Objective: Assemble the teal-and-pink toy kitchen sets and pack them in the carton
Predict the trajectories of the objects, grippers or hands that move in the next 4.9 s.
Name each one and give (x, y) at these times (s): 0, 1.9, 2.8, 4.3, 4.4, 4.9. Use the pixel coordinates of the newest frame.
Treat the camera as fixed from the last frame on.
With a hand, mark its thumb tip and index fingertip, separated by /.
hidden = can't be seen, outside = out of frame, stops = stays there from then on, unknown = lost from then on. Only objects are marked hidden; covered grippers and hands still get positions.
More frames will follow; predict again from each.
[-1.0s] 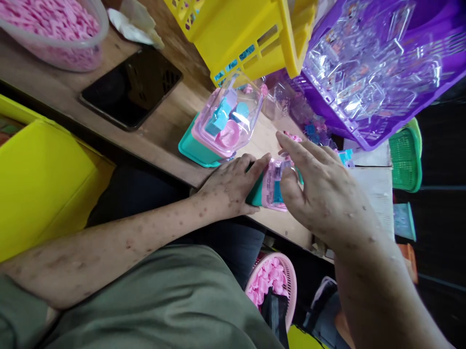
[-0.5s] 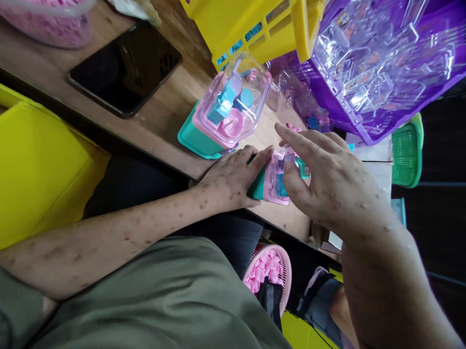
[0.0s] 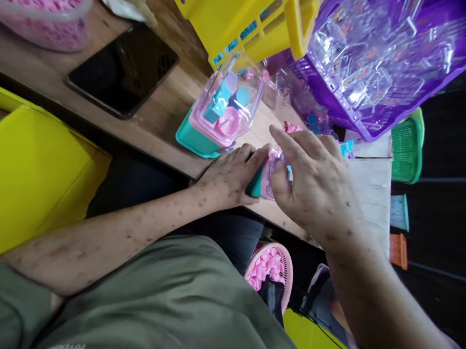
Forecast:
teal-and-pink toy kitchen set: (265, 175) (248, 148) stops
clear plastic lid: (281, 173) (265, 136) stops
teal-and-pink toy kitchen set: hidden (341, 160) (282, 195) (295, 195) stops
clear plastic lid: hidden (361, 245) (324, 227) (317, 199) stops
left hand: (255, 196)/(273, 150) (340, 183)/(363, 142) (286, 231)/(326, 186) (279, 216)/(300, 177) (279, 216)/(299, 178) (278, 218)/(296, 178)
right hand: (275, 165)/(266, 127) (396, 273)/(372, 243) (367, 253)/(351, 222) (334, 188)/(324, 167) (327, 187)/(319, 168) (318, 189)/(313, 168)

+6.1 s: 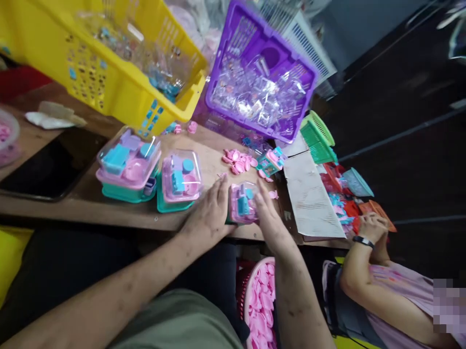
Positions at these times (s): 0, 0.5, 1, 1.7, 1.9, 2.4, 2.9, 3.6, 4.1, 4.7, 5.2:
teal-and-pink toy kitchen set: (242, 205) (218, 183) stops
clear plastic lid: (246, 201) (224, 174) stops
teal-and-pink toy kitchen set: (271, 162) (268, 157) (276, 170) (246, 216) (247, 218) (249, 217) (250, 211) (255, 211) stops
clear plastic lid: hidden hidden hidden hidden hidden (281, 150) (277, 207) (265, 210) (265, 209) (266, 210) (265, 213)
left hand: (238, 221)/(239, 179) (229, 240)/(227, 243) (233, 237)/(234, 237) (247, 235)/(256, 189) (248, 238)/(255, 190) (249, 236)/(256, 192) (252, 238)/(253, 192) (249, 235)/(251, 196) stops
right hand: (255, 193)/(257, 175) (272, 136)/(272, 142) (283, 172)/(286, 170) (259, 157)/(258, 151) (244, 149)/(248, 143) (288, 156)/(289, 139) (278, 190)/(264, 182) (259, 204)/(255, 188) (256, 207)/(253, 192) stops

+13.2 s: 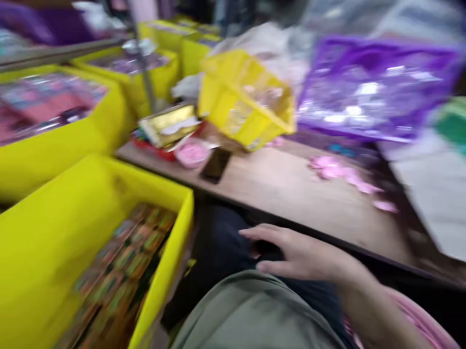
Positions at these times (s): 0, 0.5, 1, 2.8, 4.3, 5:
teal-and-pink toy kitchen set: hidden hidden hidden (387, 220) (298, 181) (300, 181)
clear plastic lid: hidden hidden hidden hidden (393, 84) (316, 173)
right hand: (261, 271)/(244, 239) (303, 229)/(290, 213) (340, 202)/(323, 196) (385, 204)/(396, 195) (360, 91)/(411, 52) (321, 160)/(311, 155)

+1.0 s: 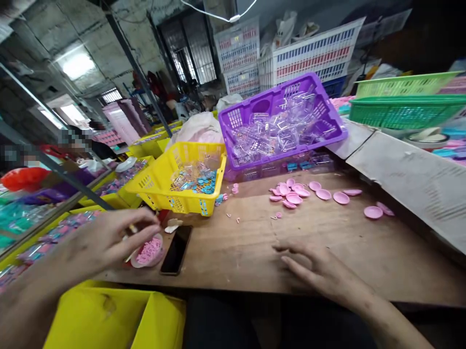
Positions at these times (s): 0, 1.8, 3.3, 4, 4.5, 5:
teal-and-pink toy kitchen set: hidden (358, 251) (247, 240) (250, 239) (236, 243) (235, 243)
clear plastic lid: hidden hidden (246, 146) (252, 229) (227, 241) (226, 241)
right hand: (284, 257)/(275, 250) (340, 232)/(348, 212) (236, 155)/(242, 126) (243, 219)/(242, 210) (219, 224)/(213, 218) (223, 233)/(211, 221)

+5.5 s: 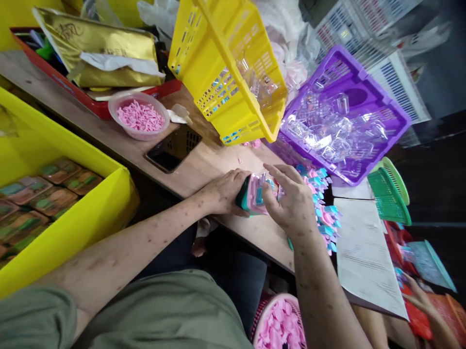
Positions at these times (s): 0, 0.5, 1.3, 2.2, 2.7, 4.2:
teal-and-pink toy kitchen set: (254, 194) (254, 195) (229, 170) stops
clear plastic lid: (265, 191) (265, 193) (237, 160) stops
teal-and-pink toy kitchen set: hidden hidden (309, 200) (267, 212) stops
clear plastic lid: hidden hidden hidden (313, 124) (367, 158) (229, 254)
left hand: (246, 216)/(254, 178) (246, 217)/(253, 180) (230, 185)/(221, 157) (251, 233)/(273, 189) (253, 231)/(273, 189) (257, 233)/(274, 191)
right hand: (264, 183)/(259, 165) (263, 184)/(257, 168) (294, 200)/(300, 192) (305, 130)/(312, 120) (384, 154)/(365, 138) (225, 267)/(230, 238)

